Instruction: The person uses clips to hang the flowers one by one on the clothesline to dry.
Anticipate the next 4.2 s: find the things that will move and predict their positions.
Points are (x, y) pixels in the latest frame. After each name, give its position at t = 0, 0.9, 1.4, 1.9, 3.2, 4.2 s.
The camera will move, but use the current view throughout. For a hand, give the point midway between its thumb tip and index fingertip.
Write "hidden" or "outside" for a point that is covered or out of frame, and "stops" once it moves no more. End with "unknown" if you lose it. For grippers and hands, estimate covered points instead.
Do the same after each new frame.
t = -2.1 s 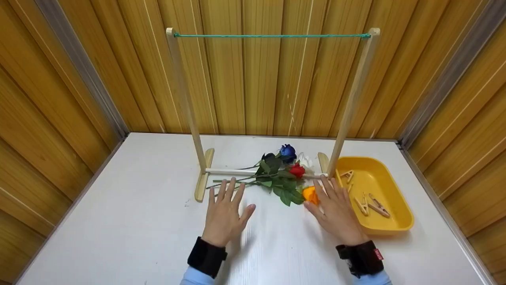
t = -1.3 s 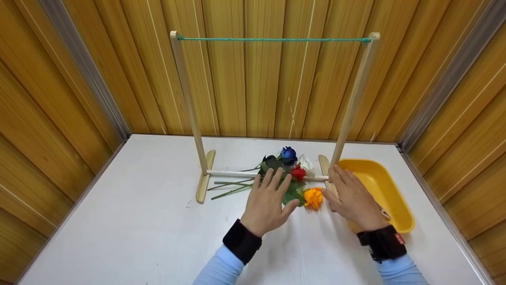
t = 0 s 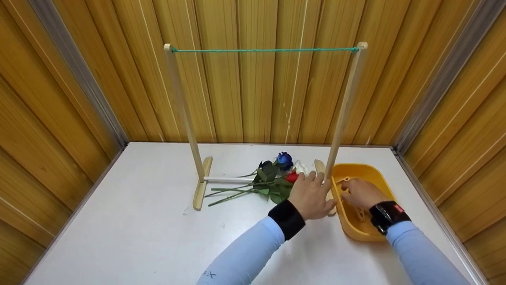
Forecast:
beige clip with hook: hidden (345, 192) (345, 181) (319, 183) (286, 208) (283, 209)
left hand: (337, 193) (335, 194) (325, 194) (299, 188) (290, 212) (282, 215)
right hand: (346, 195) (350, 203) (347, 189) (322, 190) (290, 215) (288, 215)

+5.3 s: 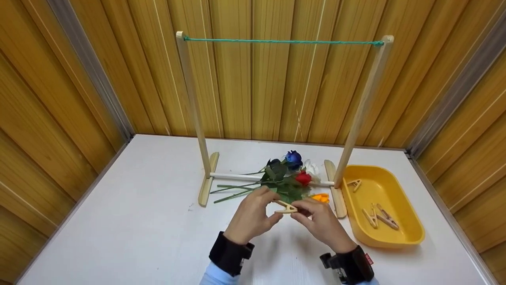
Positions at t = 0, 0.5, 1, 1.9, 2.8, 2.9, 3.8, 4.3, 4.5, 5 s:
red rose with leafy stem: (288, 181) (288, 181) (288, 181) (288, 181) (288, 181) (288, 181) (284, 178) (284, 173) (284, 168) (274, 155)
beige clip with hook: (285, 207) (282, 204) (278, 197) (277, 196) (303, 195) (307, 193) (317, 191) (319, 190) stops
left hand: (285, 210) (282, 208) (278, 200) (284, 200) (272, 196) (270, 194) (266, 182) (269, 179) (269, 175) (269, 170)
right hand: (294, 214) (294, 211) (292, 203) (280, 202) (305, 200) (309, 199) (318, 195) stops

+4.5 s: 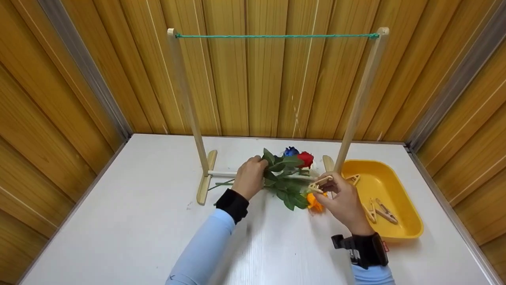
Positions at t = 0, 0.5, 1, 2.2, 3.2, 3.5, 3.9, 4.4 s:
red rose with leafy stem: (281, 165) (269, 153) (258, 154) (240, 186) (237, 212) stops
left hand: (267, 172) (266, 167) (263, 170) (255, 198) (256, 214) (270, 218) stops

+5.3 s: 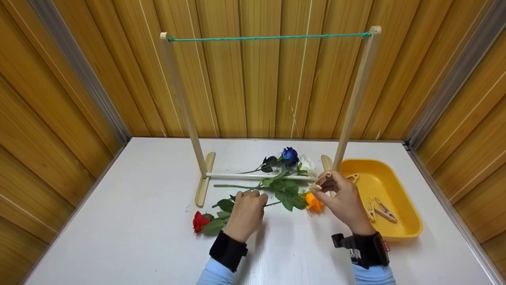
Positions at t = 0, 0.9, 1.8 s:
red rose with leafy stem: (224, 219) (210, 221) (230, 191)
beige clip with hook: (319, 183) (315, 183) (284, 141)
left hand: (264, 209) (259, 194) (245, 167)
right hand: (319, 190) (314, 191) (287, 148)

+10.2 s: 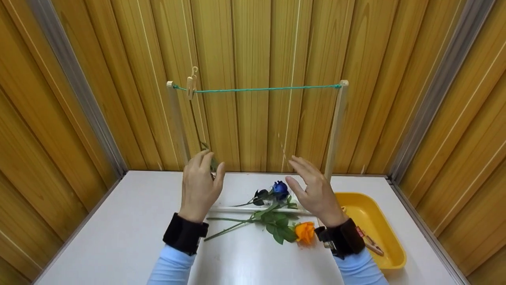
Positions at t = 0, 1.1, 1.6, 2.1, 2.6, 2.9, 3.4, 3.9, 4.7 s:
beige clip: hidden (354, 244) (354, 244) (354, 244) (354, 244) (354, 244) (354, 244) (350, 244) (345, 228)
left hand: (223, 162) (245, 217) (254, 224) (266, 230) (286, 230) (304, 235) (323, 248) (317, 247) (310, 242)
right hand: (292, 172) (311, 218) (313, 219) (323, 218) (349, 222) (359, 232) (356, 243) (355, 248) (350, 235)

